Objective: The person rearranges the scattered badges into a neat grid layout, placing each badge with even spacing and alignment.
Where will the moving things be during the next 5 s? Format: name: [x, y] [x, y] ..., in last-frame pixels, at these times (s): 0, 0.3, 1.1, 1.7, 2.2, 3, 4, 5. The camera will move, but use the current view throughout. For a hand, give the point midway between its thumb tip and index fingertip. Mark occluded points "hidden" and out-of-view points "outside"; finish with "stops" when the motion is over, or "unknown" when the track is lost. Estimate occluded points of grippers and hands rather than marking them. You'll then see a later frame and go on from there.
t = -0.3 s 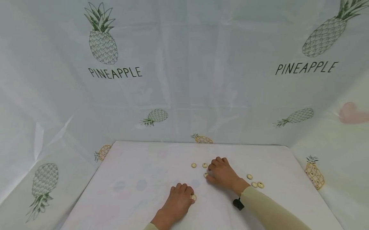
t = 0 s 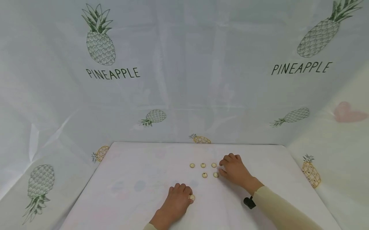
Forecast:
right hand: [223, 171] [238, 170] [258, 185] [253, 187] [254, 186] [252, 186] [252, 187] [250, 184]

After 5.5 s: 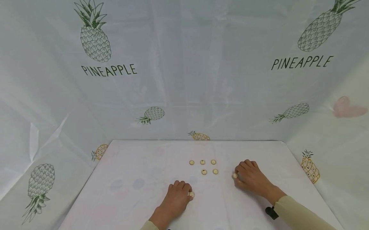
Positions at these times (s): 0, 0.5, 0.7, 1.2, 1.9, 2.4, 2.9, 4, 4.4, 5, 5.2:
small round gold badge: [235, 176] [214, 172] [207, 171] [194, 171] stops
right hand: [239, 178] [218, 175] [211, 174] [197, 173] [194, 175] [194, 175] [216, 169] [248, 175] stops

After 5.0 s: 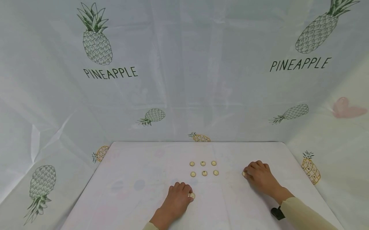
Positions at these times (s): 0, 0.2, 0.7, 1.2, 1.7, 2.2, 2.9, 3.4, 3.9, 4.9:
small round gold badge: [244, 173] [244, 173] [241, 173] [234, 174] [226, 176] [220, 181] stops
right hand: [248, 177] [248, 177] [245, 176] [239, 175] [231, 179] [223, 183] [221, 185] [221, 185] [239, 177] [262, 185]

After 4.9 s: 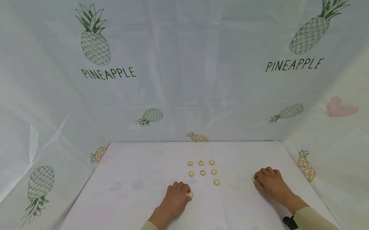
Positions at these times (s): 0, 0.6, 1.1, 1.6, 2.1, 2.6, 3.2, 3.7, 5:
small round gold badge: [255, 179] [254, 179] [243, 179] [229, 179] [219, 181] [209, 183] [205, 184] stops
small round gold badge: [190, 195] [190, 195] [190, 195] [190, 195] [190, 195] [190, 195] [190, 195] [190, 195] [191, 184]
left hand: [191, 200] [191, 200] [191, 200] [191, 200] [191, 200] [191, 200] [191, 200] [191, 200] [191, 188]
right hand: [258, 183] [257, 183] [247, 182] [233, 181] [223, 183] [212, 185] [207, 186] stops

